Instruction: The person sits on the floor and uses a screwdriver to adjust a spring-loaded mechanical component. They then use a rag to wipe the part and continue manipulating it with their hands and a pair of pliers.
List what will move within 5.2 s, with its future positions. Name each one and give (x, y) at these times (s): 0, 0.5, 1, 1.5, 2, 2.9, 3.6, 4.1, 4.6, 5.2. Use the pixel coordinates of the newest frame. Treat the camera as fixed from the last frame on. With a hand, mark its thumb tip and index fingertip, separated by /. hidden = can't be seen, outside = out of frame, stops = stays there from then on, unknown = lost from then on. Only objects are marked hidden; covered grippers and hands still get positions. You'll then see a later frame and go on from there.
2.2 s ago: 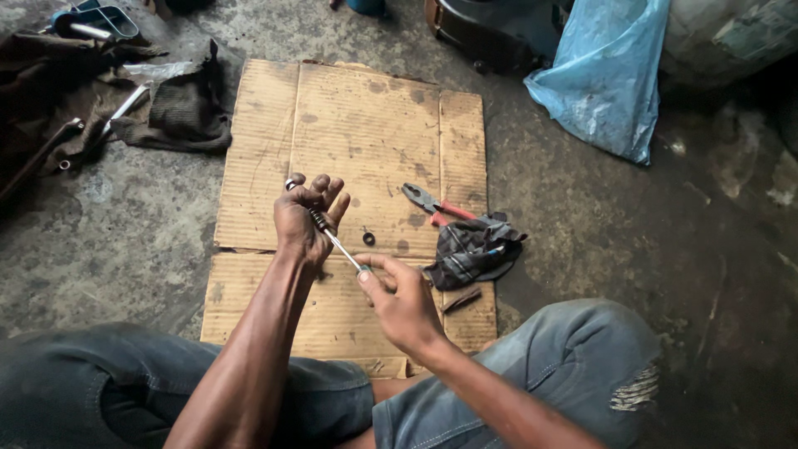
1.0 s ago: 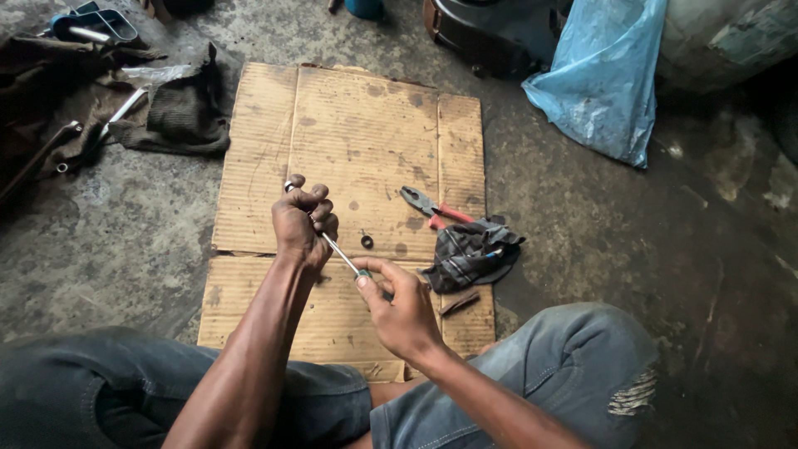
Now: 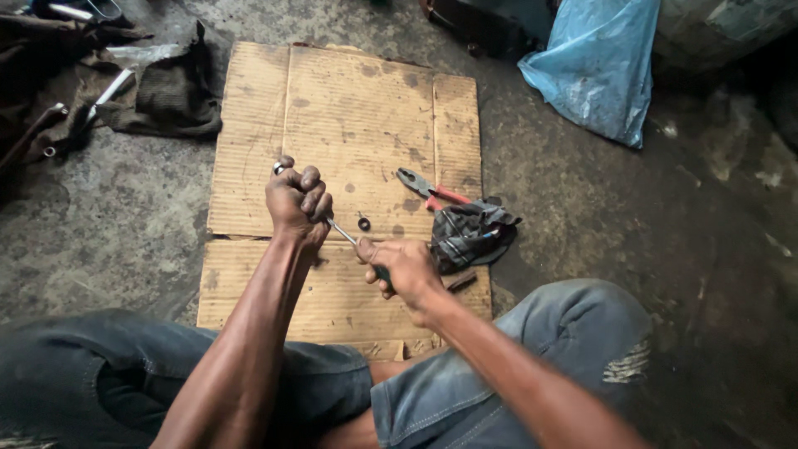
green-handled screwdriver: (363, 251) (367, 254) (362, 242) (350, 235) (353, 234) (356, 231) (353, 230) (359, 245) (362, 241) (366, 250)
metal rod with coil spring: (301, 195) (297, 192) (285, 191) (281, 189) (285, 184) (294, 185) stops
left hand: (307, 181)/(286, 159) (304, 179)/(283, 161) (282, 174)/(267, 166) (286, 172)/(263, 162) (269, 149)/(268, 154) (266, 160)/(278, 167) (271, 162)/(279, 174) (278, 154)/(277, 176) (275, 155)/(279, 179) (278, 143)/(278, 176)
right hand: (362, 242)/(362, 264) (356, 251)/(365, 263) (362, 250)/(358, 233) (351, 252)/(349, 222) (354, 246)/(352, 221) (360, 248)/(359, 220) (358, 247)/(355, 220) (364, 239)/(359, 245) (360, 241)/(365, 247) (371, 236)/(357, 260)

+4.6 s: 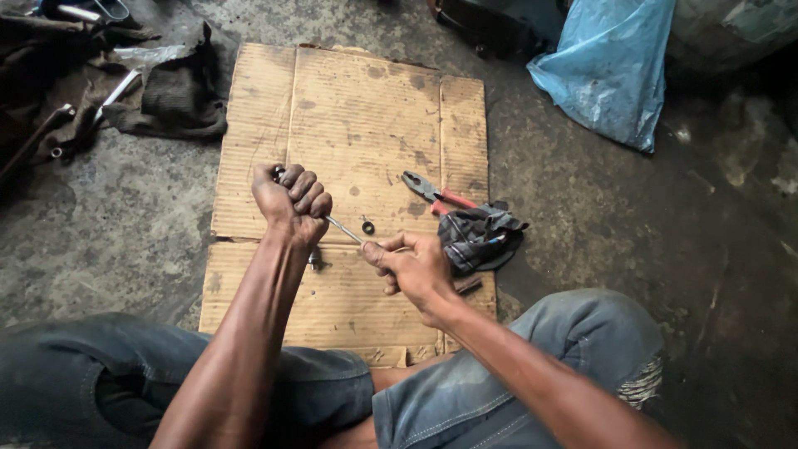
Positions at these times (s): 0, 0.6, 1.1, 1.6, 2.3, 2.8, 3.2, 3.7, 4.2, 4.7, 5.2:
green-handled screwdriver: (367, 248) (370, 258) (369, 266) (370, 270) (365, 241) (366, 243) (362, 246) (359, 245) (370, 248) stops
metal rod with coil spring: (301, 195) (302, 190) (306, 196) (303, 189) (284, 187) (296, 185) stops
left hand: (279, 160)/(283, 185) (283, 148)/(282, 182) (285, 151)/(285, 188) (285, 145)/(279, 185) (256, 152)/(264, 183) (265, 156)/(279, 177) (269, 156)/(282, 174) (269, 150)/(282, 178) (279, 144)/(288, 175) stops
right hand: (364, 248)/(370, 254) (375, 243)/(360, 268) (377, 244)/(369, 273) (377, 249)/(363, 275) (363, 248)/(367, 231) (364, 253)/(361, 231) (360, 255)/(357, 230) (361, 253)/(357, 230) (364, 253)/(361, 229) (363, 252)/(362, 231) (365, 250)/(363, 255)

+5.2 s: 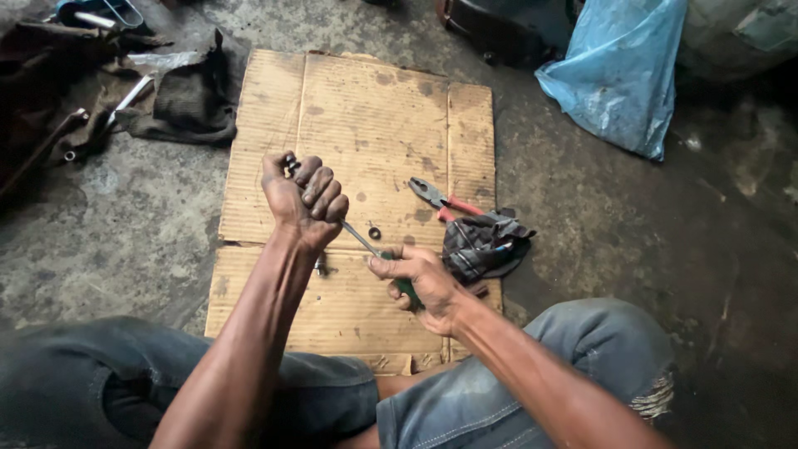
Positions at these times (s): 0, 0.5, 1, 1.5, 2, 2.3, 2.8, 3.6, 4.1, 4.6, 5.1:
green-handled screwdriver: (380, 256) (376, 263) (375, 261) (375, 244) (373, 244) (375, 245) (372, 255) (375, 260) (376, 235) (377, 247) (376, 260)
metal rod with coil spring: (313, 191) (312, 190) (307, 189) (298, 191) (296, 188) (300, 187) (307, 189) (310, 192) (305, 185) (304, 196) (306, 201)
left hand: (289, 147)/(294, 185) (290, 145)/(292, 187) (281, 146)/(287, 187) (271, 151)/(280, 187) (269, 154)/(278, 185) (270, 151)/(280, 184) (279, 146)/(287, 184) (283, 148)/(288, 188) (275, 160)/(285, 163) (278, 166)/(282, 179) (282, 168)/(285, 188)
right hand: (375, 257)/(373, 262) (387, 245)/(365, 274) (380, 247)/(381, 266) (385, 254)/(379, 233) (371, 253)/(372, 229) (375, 254)/(376, 232) (386, 247)/(362, 264) (379, 246)/(360, 275) (371, 248)/(378, 225) (378, 250)/(373, 245) (374, 248)/(367, 259)

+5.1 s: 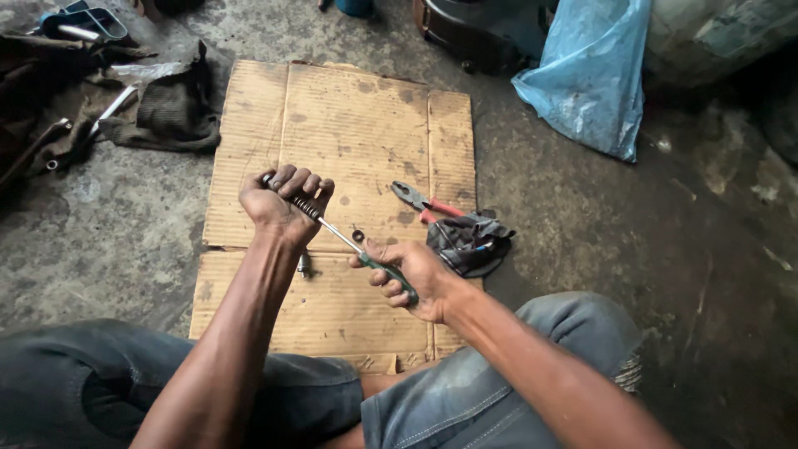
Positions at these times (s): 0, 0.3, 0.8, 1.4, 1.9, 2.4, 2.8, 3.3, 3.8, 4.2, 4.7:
green-handled screwdriver: (364, 256) (376, 235) (372, 246) (374, 251) (361, 261) (366, 232) (369, 249) (361, 249) (365, 240) (368, 243) (374, 234)
right hand: (362, 243)/(356, 255) (374, 245)/(377, 227) (373, 256)/(375, 237) (370, 259)/(372, 256) (356, 257)/(353, 253) (368, 246)/(372, 223) (369, 253)/(357, 257) (364, 248)/(360, 252) (365, 251)/(365, 229) (365, 250)/(369, 233) (374, 243)/(381, 217)

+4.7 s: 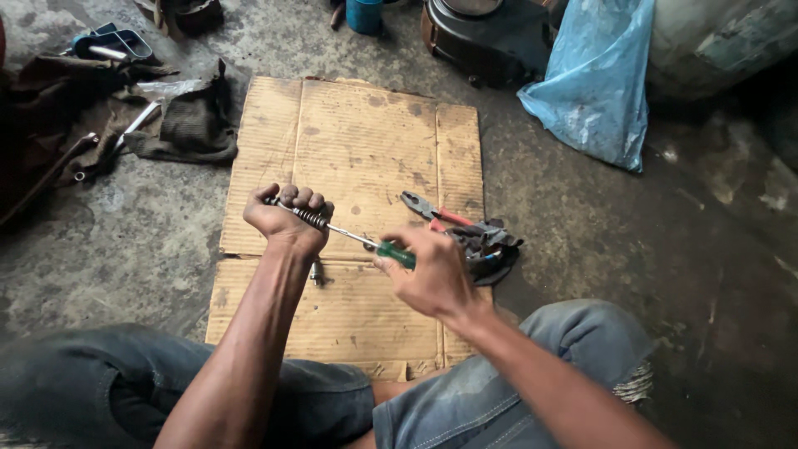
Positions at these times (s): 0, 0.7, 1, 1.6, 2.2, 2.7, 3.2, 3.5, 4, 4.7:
green-handled screwdriver: (379, 247) (370, 269) (377, 252) (371, 272) (374, 255) (376, 259) (377, 268) (376, 255) (375, 262) (375, 262)
right hand: (380, 256)/(386, 230) (367, 269)/(365, 271) (376, 259)/(378, 246) (369, 275)/(367, 277) (371, 264)/(384, 247) (368, 262)/(383, 248) (375, 255)/(374, 271) (370, 266)/(381, 249) (372, 273)/(376, 263) (375, 268)/(382, 252)

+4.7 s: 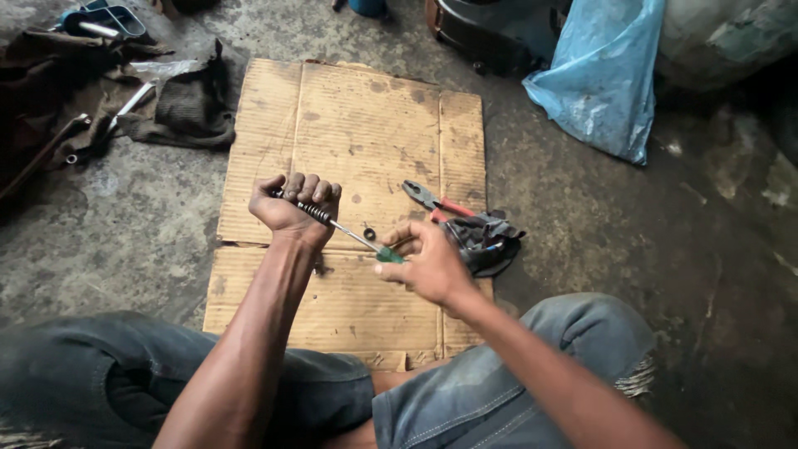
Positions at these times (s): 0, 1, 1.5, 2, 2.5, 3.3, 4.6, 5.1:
right hand: (380, 256)/(387, 240) (379, 249)/(381, 259) (380, 253)/(385, 231) (376, 257)/(370, 261) (368, 254)/(367, 259) (375, 250)/(366, 259) (372, 254)/(367, 260) (374, 248)/(372, 272)

